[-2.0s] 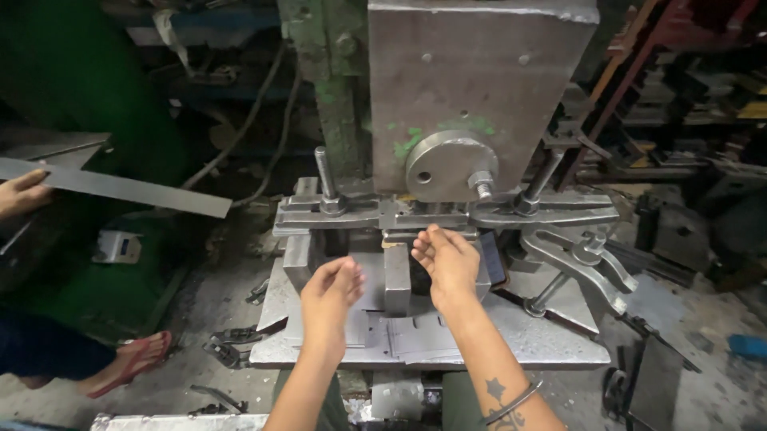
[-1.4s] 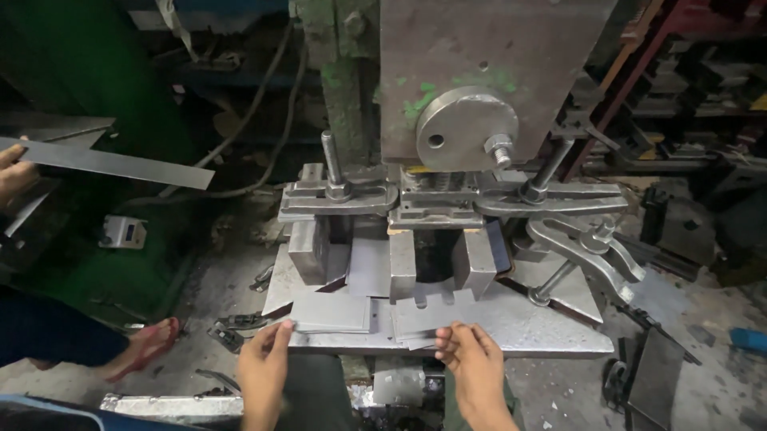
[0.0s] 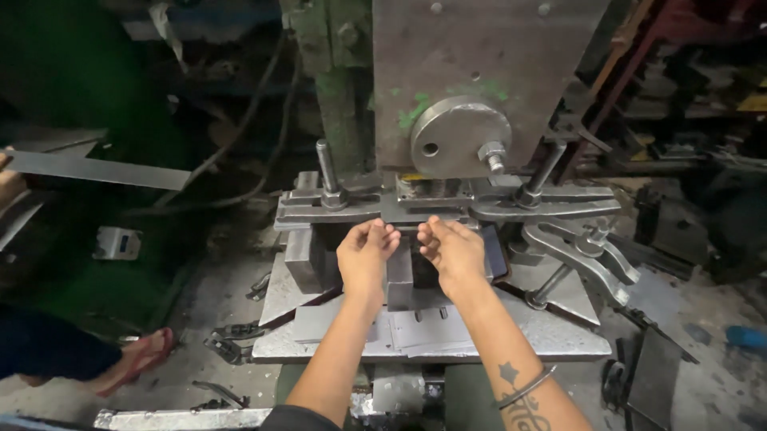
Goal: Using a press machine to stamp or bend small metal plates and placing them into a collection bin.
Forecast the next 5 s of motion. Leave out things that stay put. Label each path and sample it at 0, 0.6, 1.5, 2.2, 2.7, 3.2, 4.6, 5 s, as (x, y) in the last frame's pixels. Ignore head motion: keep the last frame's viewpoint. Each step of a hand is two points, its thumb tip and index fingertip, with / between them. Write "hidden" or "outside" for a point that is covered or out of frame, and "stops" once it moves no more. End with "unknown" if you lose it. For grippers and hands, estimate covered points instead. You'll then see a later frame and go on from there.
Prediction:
small rectangular metal plate: (419, 212) (420, 209) (419, 227) (419, 211) (419, 212) (431, 301) (425, 324) (425, 324)
small rectangular metal plate: (318, 323) (318, 323) (318, 323) (318, 323) (318, 323) (318, 323) (423, 227) (420, 208)
left hand: (378, 224)/(382, 223) (379, 221)/(383, 223) (387, 245)/(393, 246) (384, 223)/(387, 222) (386, 224)/(388, 225) (298, 320)/(281, 315) (377, 235)/(393, 238) (375, 221)/(380, 224)
right hand: (435, 218)/(433, 224) (435, 218)/(432, 223) (443, 236)/(440, 236) (437, 217)/(438, 223) (437, 218)/(437, 223) (453, 317)/(445, 318) (433, 245)/(428, 245) (429, 219)/(428, 223)

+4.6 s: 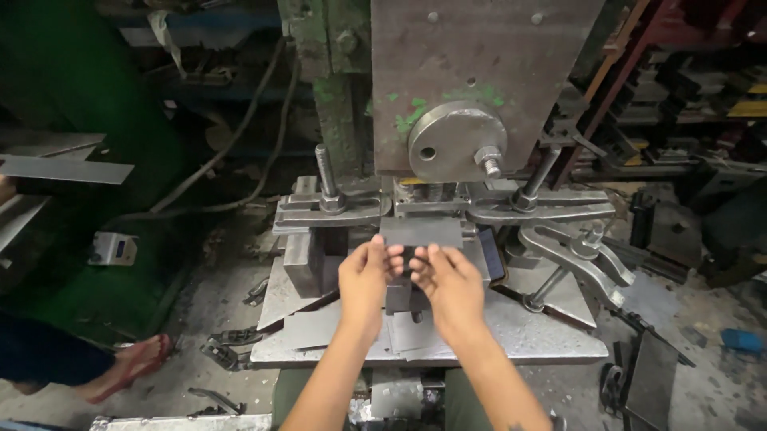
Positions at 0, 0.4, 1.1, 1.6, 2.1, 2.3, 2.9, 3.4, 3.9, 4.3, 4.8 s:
small rectangular metal plate: (419, 232) (417, 213) (411, 215) (416, 214) (416, 216) (415, 234) (414, 208) (416, 209) (418, 212) (429, 320) (424, 326)
small rectangular metal plate: (315, 328) (315, 328) (315, 328) (315, 328) (315, 328) (315, 328) (315, 328) (315, 328) (315, 328) (315, 328) (322, 308)
left hand: (374, 240)/(390, 243) (372, 227)/(377, 229) (379, 227)/(382, 230) (383, 228)/(386, 230) (390, 241)/(394, 244) (407, 274)/(404, 275) (380, 222)/(380, 222) (381, 224)/(383, 225) (379, 233)/(380, 235) (292, 339)/(268, 334) (277, 326)/(286, 323)
right hand: (430, 250)/(425, 250) (426, 224)/(425, 228) (424, 225)/(420, 230) (429, 225)/(425, 230) (417, 240)/(417, 232) (417, 253)/(416, 237) (431, 218)/(433, 224) (435, 219)/(437, 224) (436, 224)/(439, 226) (456, 334)/(451, 336) (442, 338)/(434, 345)

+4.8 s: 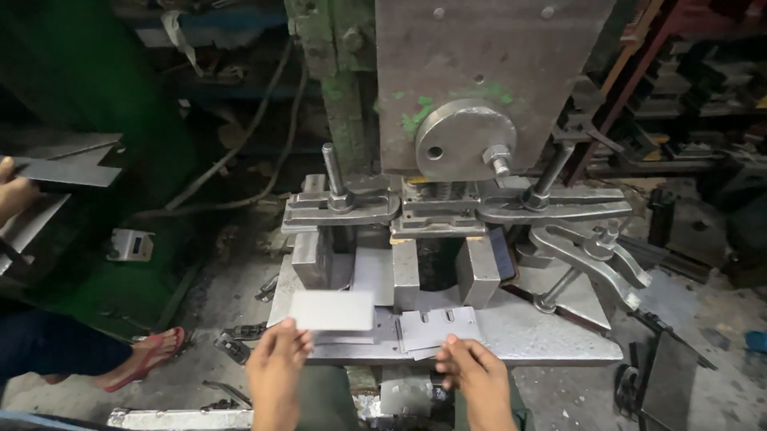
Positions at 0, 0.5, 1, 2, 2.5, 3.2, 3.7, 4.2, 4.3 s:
small rectangular metal plate: (332, 310) (425, 214) (427, 212) (431, 215) (428, 231) (426, 211) (428, 212) (439, 291) (438, 314)
left hand: (288, 325)/(297, 322) (385, 227)/(391, 226) (388, 222)/(390, 223) (399, 236)/(405, 239) (392, 233)/(395, 233) (392, 227)/(394, 225) (393, 225)/(397, 226) (319, 301)/(312, 295) (305, 325)/(285, 318)
right hand: (453, 339)/(444, 346) (444, 227)/(443, 229) (446, 219)/(444, 224) (431, 238)/(430, 229) (447, 233)/(450, 234) (447, 221)/(447, 224) (448, 222)/(447, 224) (464, 308)/(459, 311) (467, 332)/(460, 332)

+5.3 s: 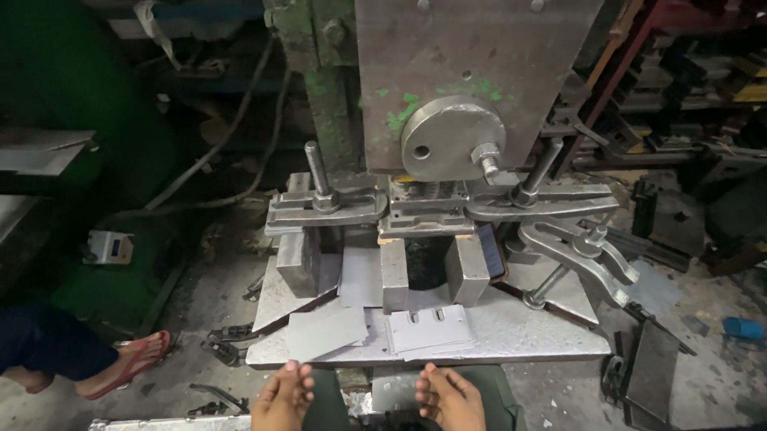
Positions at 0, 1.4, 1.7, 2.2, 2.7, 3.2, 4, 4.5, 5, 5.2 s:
small rectangular metal plate: (326, 332) (416, 210) (418, 210) (417, 208) (422, 206) (427, 229) (420, 205) (421, 206) (431, 319) (420, 327)
left hand: (288, 368)/(298, 366) (374, 219)/(380, 221) (377, 219)/(381, 224) (377, 217)/(381, 224) (379, 221)/(384, 223) (380, 240)/(382, 238) (379, 217)/(381, 217) (377, 233)/(379, 233) (288, 332)/(285, 338) (272, 334)/(280, 338)
right hand: (431, 369)/(423, 375) (428, 217)/(427, 221) (428, 217)/(427, 222) (427, 216)/(426, 223) (422, 223)/(424, 224) (440, 231)/(442, 232) (435, 211)/(437, 215) (435, 212)/(433, 216) (457, 329)/(450, 329) (455, 337)/(449, 338)

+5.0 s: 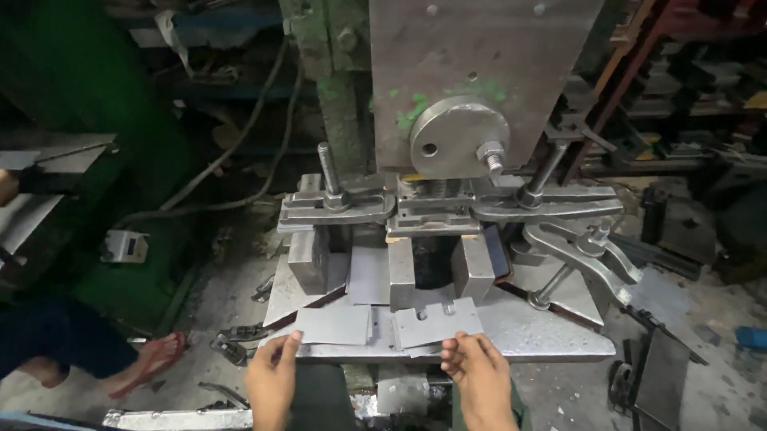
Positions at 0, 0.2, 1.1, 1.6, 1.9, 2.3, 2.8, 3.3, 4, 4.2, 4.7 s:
small rectangular metal plate: (332, 324) (329, 331) (319, 330) (374, 258) (420, 225) (423, 212) (424, 212) (424, 215) (422, 227) (423, 212) (423, 216)
left hand: (295, 339)/(293, 344) (279, 340)/(288, 345) (277, 351)/(290, 369) (322, 279)/(339, 278) (379, 233)/(391, 237) (384, 226)/(389, 225) (384, 226)/(390, 225) (386, 227)/(392, 228) (386, 234)/(389, 234) (384, 222)/(383, 221) (384, 230)/(386, 231)
right hand: (463, 337)/(456, 337) (461, 345)/(454, 346) (442, 364)/(433, 369) (423, 307)/(415, 296) (437, 240)/(434, 239) (436, 223)/(436, 225) (437, 222)/(435, 226) (427, 236)/(428, 235) (440, 233)/(444, 241) (436, 224)/(436, 224) (439, 223)/(439, 226)

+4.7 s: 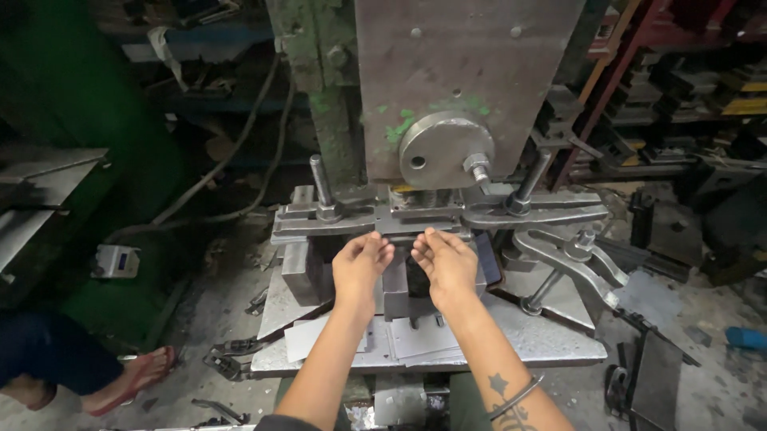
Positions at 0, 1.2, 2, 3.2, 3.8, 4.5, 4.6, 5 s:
small rectangular metal plate: (413, 221) (428, 329) (419, 332) stops
small rectangular metal plate: (308, 338) (315, 334) (391, 243) (413, 223) (414, 217) (413, 217) (414, 217) (407, 239)
left hand: (376, 235)/(378, 236) (274, 364)/(282, 362) (345, 262)/(358, 267) (375, 237)/(381, 238) (373, 231)/(377, 229) (374, 230)/(379, 231) (374, 232)/(379, 232) (385, 269)/(393, 270)
right hand: (431, 228)/(430, 231) (451, 346)/(443, 348) (416, 280)/(412, 269) (431, 237)/(427, 237) (431, 226)/(426, 230) (430, 228)/(424, 232) (423, 234)/(419, 237) (412, 252)/(411, 241)

